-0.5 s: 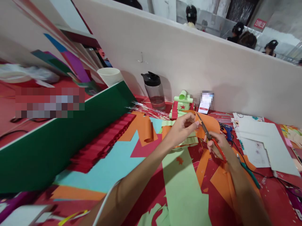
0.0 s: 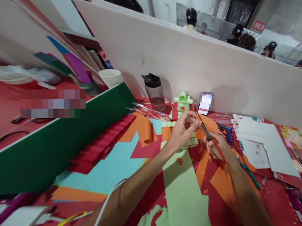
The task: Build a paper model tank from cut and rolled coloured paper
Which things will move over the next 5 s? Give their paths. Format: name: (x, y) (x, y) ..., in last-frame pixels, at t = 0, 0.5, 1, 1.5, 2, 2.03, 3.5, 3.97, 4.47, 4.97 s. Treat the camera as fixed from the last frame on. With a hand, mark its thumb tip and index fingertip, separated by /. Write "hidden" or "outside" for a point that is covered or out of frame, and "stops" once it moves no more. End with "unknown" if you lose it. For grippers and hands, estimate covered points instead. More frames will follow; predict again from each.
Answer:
red and yellow handled scissors: (208, 136) (209, 137) (209, 138) (210, 139) (212, 142) (212, 142) (216, 138) (241, 135) (242, 136) (240, 139)
orange paper sheet with star cutouts: (208, 126) (208, 124) (207, 123) (207, 126) (203, 133) (204, 133) (203, 134) (205, 134) (214, 148) (207, 200)
left hand: (202, 121)/(196, 119) (201, 121)/(199, 112) (200, 125)/(201, 113) (199, 127)/(200, 115) (199, 133)/(202, 121) (199, 133)/(202, 121) (198, 135)/(199, 126) (198, 138)/(193, 139) (206, 149)/(199, 149) (210, 171)/(209, 174)
right hand: (205, 141)/(204, 144) (207, 140)/(203, 143) (205, 144)/(205, 145) (205, 146)/(209, 148) (209, 150)/(211, 150) (209, 150)/(211, 150) (218, 147)/(219, 150) (234, 140)/(238, 138) (240, 142)/(241, 138) (236, 143)/(238, 138)

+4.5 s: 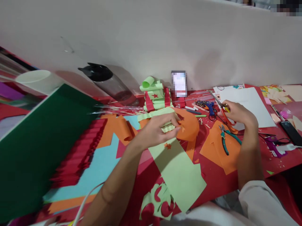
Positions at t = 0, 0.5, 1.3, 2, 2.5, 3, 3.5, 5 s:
red and yellow handled scissors: (222, 107) (220, 110) (216, 125) (218, 124) (221, 124) (225, 124) stops
orange paper sheet with star cutouts: (188, 125) (193, 168) (199, 154) stops
orange paper strip: (191, 148) hidden hidden hidden (192, 131) (182, 120) (181, 126) (198, 116)
left hand: (180, 129)/(174, 131) (193, 146)/(193, 148) unknown
right hand: (220, 112)/(221, 109) (216, 114)/(218, 109) (224, 127)/(216, 125) (225, 123)/(219, 122) (201, 132)/(195, 126) (185, 124)/(193, 124) (180, 126)/(182, 124) (195, 112)/(194, 110)

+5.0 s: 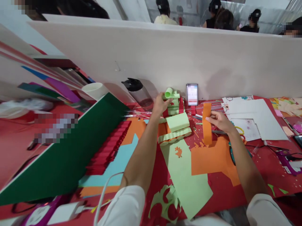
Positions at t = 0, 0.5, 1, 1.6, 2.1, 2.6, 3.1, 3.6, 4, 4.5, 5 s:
orange paper strip: (207, 123) (210, 121) (244, 101) (215, 122) (215, 124) (209, 125) (208, 128) (209, 130) (209, 133) (208, 132) (207, 135)
green and red paper tank: (174, 103) (169, 90) (207, 134) (208, 156) stops
left hand: (172, 99)/(168, 96) (160, 90)/(155, 89) (190, 122)/(189, 112) (206, 139)/(206, 141) (211, 151)/(209, 146) (203, 149)/(213, 145) (203, 149)/(212, 147) (202, 150)/(212, 149) (203, 150)/(212, 152) (198, 149)/(213, 154) (198, 149)/(212, 153)
right hand: (205, 119)/(204, 118) (207, 116)/(207, 116) (242, 101)/(239, 105) (209, 114)/(210, 113) (209, 115)/(211, 112) (205, 115)/(208, 106) (209, 138)/(200, 127) (211, 142)/(204, 136) (211, 140)/(205, 137) (210, 139)/(204, 136) (209, 141)/(206, 139)

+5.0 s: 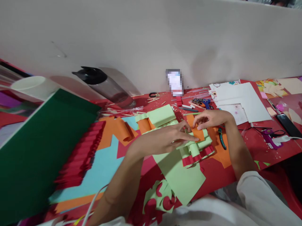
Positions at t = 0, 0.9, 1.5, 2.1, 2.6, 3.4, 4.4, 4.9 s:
orange paper strip: (194, 126) (196, 119) (178, 103) (178, 100) (199, 100) (206, 98) (203, 100) (201, 101)
green and red paper tank: (196, 149) (196, 149) (196, 149) (196, 149) (197, 147) (165, 115) (147, 97) (147, 97)
left hand: (185, 141)/(200, 142) (191, 137)/(198, 127) (179, 107)/(187, 113) (179, 104)/(181, 103) (206, 148)/(207, 132) (134, 87)/(130, 77) (140, 78)/(141, 78) unknown
right hand: (197, 131)/(194, 129) (194, 120)/(194, 122) (191, 110)/(181, 113) (187, 108)/(186, 104) (198, 102)/(198, 102) (205, 98)/(206, 98) (201, 100)/(201, 100) (199, 101)/(200, 101)

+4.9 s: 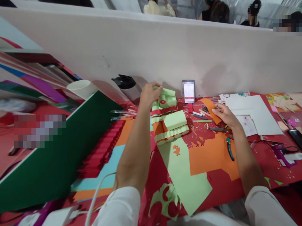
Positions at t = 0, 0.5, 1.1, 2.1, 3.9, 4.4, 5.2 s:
red and yellow handled scissors: (225, 130) (225, 130) (225, 130) (226, 127) (209, 106) (190, 114) (190, 115)
orange paper strip: (212, 110) (210, 110) (197, 106) (185, 104) (176, 84) (178, 99) (175, 97)
right hand: (211, 110)/(211, 110) (209, 111)/(211, 110) (199, 113)/(202, 114) (233, 134)/(226, 128) (211, 107)/(205, 107) (189, 119)/(192, 119) (188, 120)/(194, 122)

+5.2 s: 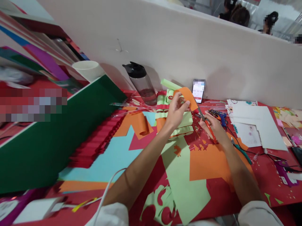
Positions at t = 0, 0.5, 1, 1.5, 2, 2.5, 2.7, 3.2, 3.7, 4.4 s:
orange paper strip: (188, 97) (184, 87) (187, 90) (188, 90) (189, 89) (192, 93) (190, 91) (187, 93) (188, 91) (190, 94)
left hand: (193, 101)/(187, 97) (189, 100)/(184, 92) (189, 100)/(186, 93) (190, 101)/(188, 92) (192, 102)/(189, 92) (195, 104)/(192, 95) (195, 104)/(192, 94) (191, 100)/(189, 95) (194, 103)/(192, 96) (197, 105)/(194, 97)

